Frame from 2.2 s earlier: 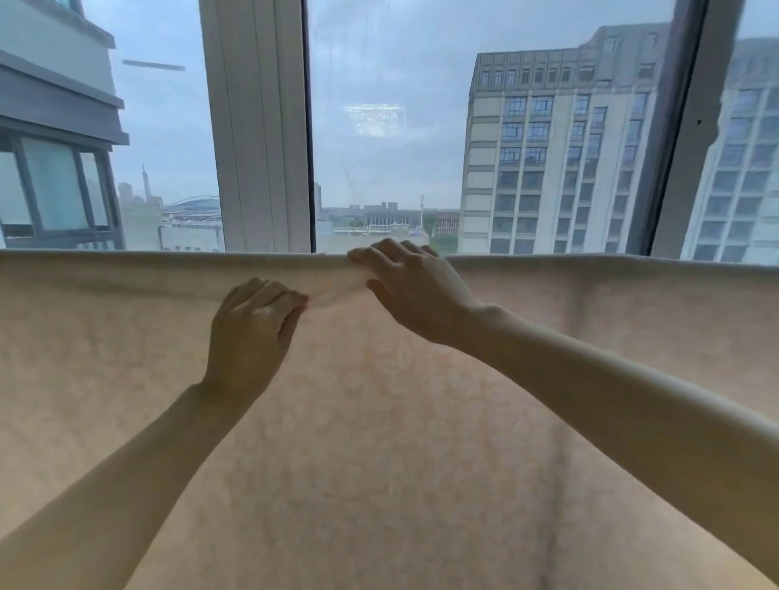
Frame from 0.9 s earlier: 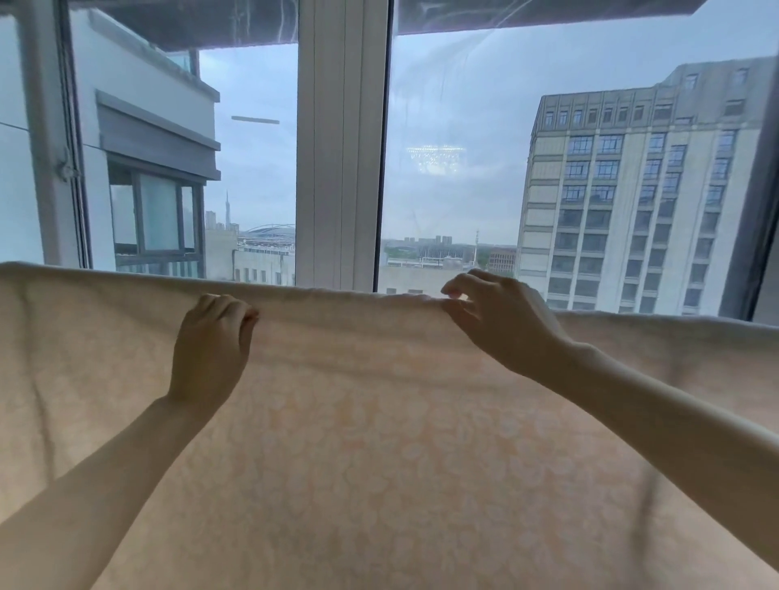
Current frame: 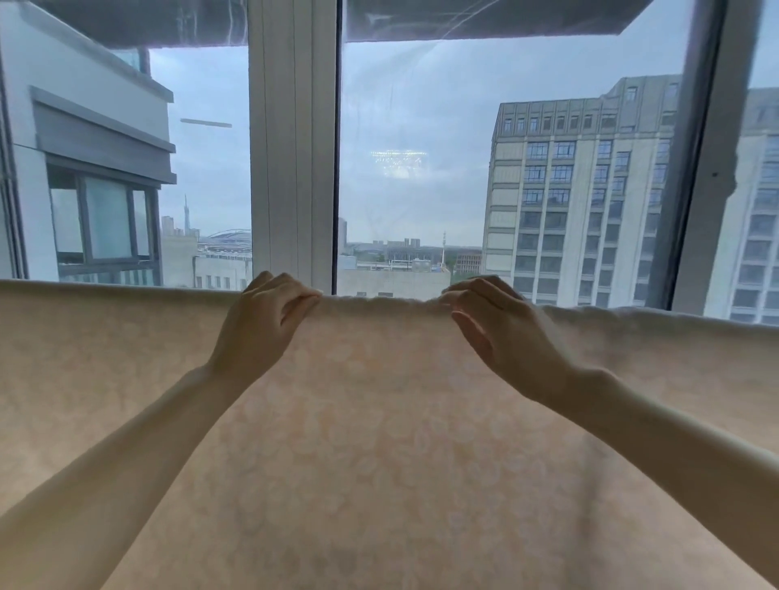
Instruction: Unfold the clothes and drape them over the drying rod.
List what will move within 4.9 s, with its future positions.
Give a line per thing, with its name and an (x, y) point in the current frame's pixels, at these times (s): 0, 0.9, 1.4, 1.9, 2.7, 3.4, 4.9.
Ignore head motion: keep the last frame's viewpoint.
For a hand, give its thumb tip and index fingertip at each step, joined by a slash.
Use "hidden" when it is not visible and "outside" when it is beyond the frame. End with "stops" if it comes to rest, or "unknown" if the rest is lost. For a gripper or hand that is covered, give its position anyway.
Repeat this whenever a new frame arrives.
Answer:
peach leaf-patterned sheet: (389, 444) (399, 457) (402, 467) (413, 448) (347, 444) (219, 437) (165, 449)
left hand: (315, 298)/(316, 296) (298, 293)/(297, 298) (314, 317)/(308, 321) (346, 295)/(349, 303) (323, 300)/(323, 296) (105, 294)/(98, 293) (64, 278)/(77, 320)
right hand: (451, 317)/(444, 305) (488, 316)/(483, 311) (492, 371)/(485, 369) (521, 305)/(542, 325) (350, 298)/(363, 307) (261, 307)/(215, 279) (226, 305)/(187, 282)

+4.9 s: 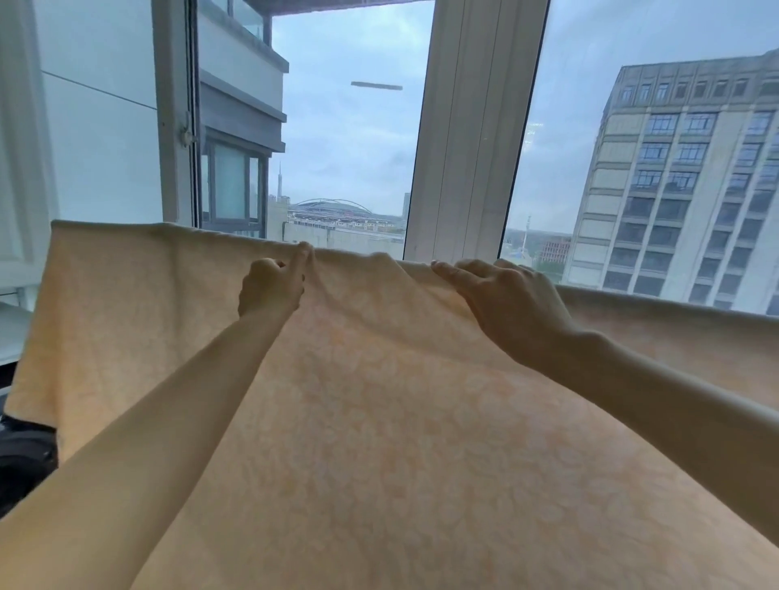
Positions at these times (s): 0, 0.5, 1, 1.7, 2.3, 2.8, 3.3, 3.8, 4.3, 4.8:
peach leaf-patterned sheet: (396, 426) (385, 410) (361, 399) (315, 395) (322, 375) (295, 369) (241, 369) (239, 363) (208, 354) (197, 342)
left hand: (304, 239)/(302, 281) (273, 242)/(281, 267) (270, 284)/(277, 308) (269, 273)/(275, 300) (216, 221)/(225, 254) (178, 221)/(182, 240) (180, 272)/(179, 301) (154, 212)/(162, 244) (152, 222)/(151, 239) (143, 199)/(143, 213)
right hand: (468, 285)/(432, 255) (446, 261)/(446, 269) (382, 258)/(386, 254) (324, 263)/(289, 237) (324, 256)/(277, 230) (309, 252)/(278, 232) (240, 256)/(227, 231) (253, 256)/(219, 229) (224, 250)/(211, 220) (188, 243)/(171, 215)

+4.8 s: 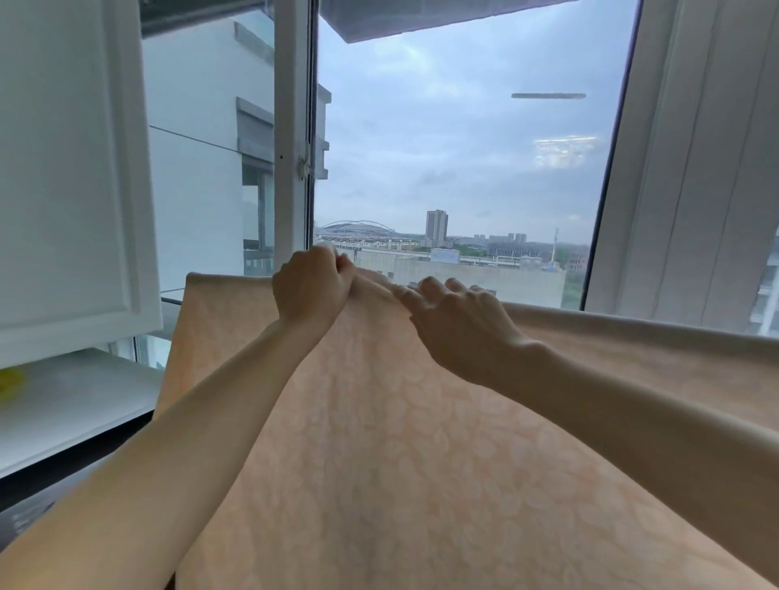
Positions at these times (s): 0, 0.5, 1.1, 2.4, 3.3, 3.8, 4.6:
peach leaf-patterned sheet: (438, 450) (431, 434) (384, 415) (330, 410) (260, 402) (290, 403) (299, 435)
left hand: (344, 250)/(337, 267) (333, 286)/(324, 315) (273, 271)/(280, 277) (194, 266)/(207, 289) (144, 309)/(154, 310) (195, 293)/(202, 297) (198, 345)/(194, 339)
right hand: (416, 309)/(392, 271) (382, 312)/(365, 273) (368, 298)/(352, 264) (355, 313)/(353, 282) (249, 294)/(242, 271) (257, 283)/(253, 287) (248, 316)/(240, 318)

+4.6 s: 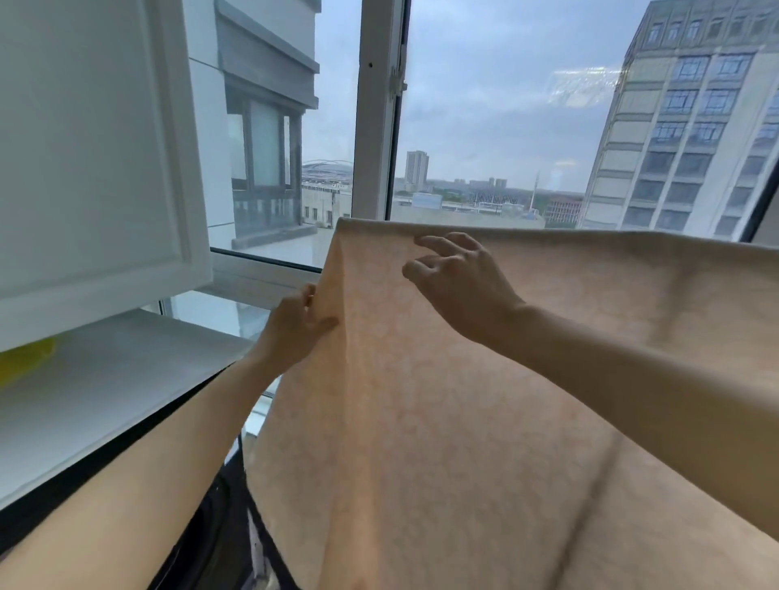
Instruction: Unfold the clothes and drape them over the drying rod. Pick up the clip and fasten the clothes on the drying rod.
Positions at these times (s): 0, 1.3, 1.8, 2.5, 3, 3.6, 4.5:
peach leaf-patterned sheet: (511, 420) outside stops
left hand: (336, 309)/(329, 301) outside outside outside outside outside outside
right hand: (431, 275)/(417, 277) outside outside outside outside outside outside

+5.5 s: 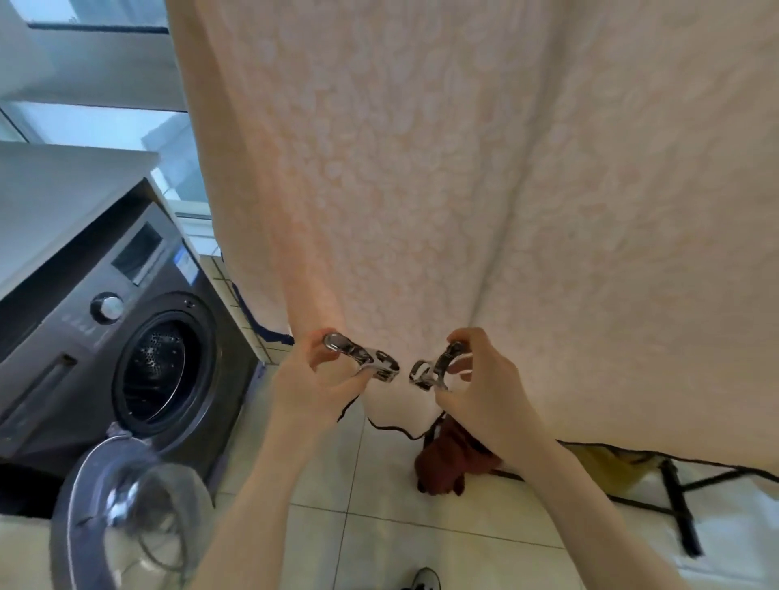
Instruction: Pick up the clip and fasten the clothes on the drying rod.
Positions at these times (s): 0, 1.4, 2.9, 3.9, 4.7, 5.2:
peach leaf-patterned sheet: (499, 219) (499, 219) (499, 219) outside outside outside
metal spring clip: (364, 356) outside outside hidden hidden hidden
metal spring clip: (436, 367) outside outside outside outside outside
left hand: (371, 369)/(338, 328) outside outside outside outside outside
right hand: (433, 390)/(446, 340) outside (475, 1)/outside outside outside outside

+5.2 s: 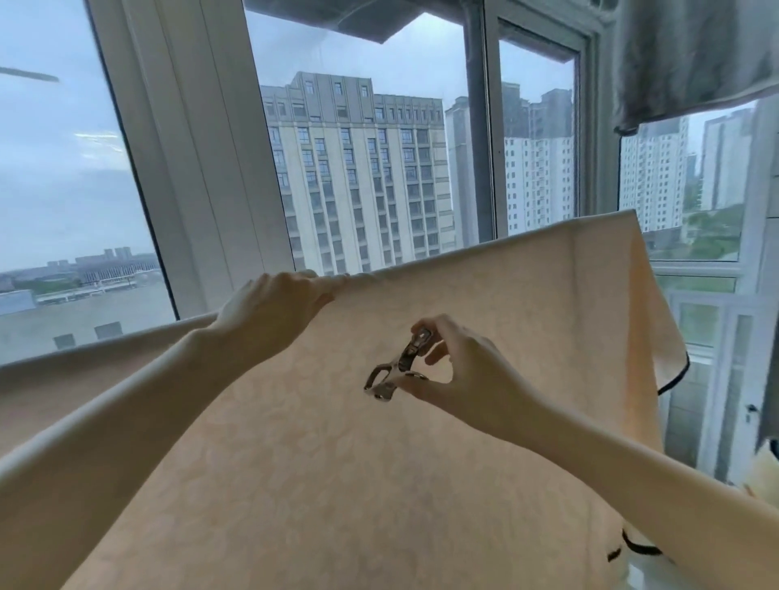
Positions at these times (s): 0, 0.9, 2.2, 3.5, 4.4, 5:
peach leaf-patterned sheet: (389, 426) (442, 378) (520, 345) (552, 308) (564, 305) (564, 305)
metal spring clip: (399, 365) (500, 330) (632, 294) (622, 219) (603, 208) (592, 210)
left hand: (334, 289)/(351, 263) (432, 257)/(439, 249) (523, 253)/(540, 231) (575, 216)/(560, 225) (574, 225)/(560, 225) (571, 229)/(560, 218)
right hand: (391, 380)/(407, 330) (504, 351)/(499, 303) (631, 311)/(629, 270) (625, 228)/(626, 201) (606, 212)/(600, 188) (600, 219)/(595, 182)

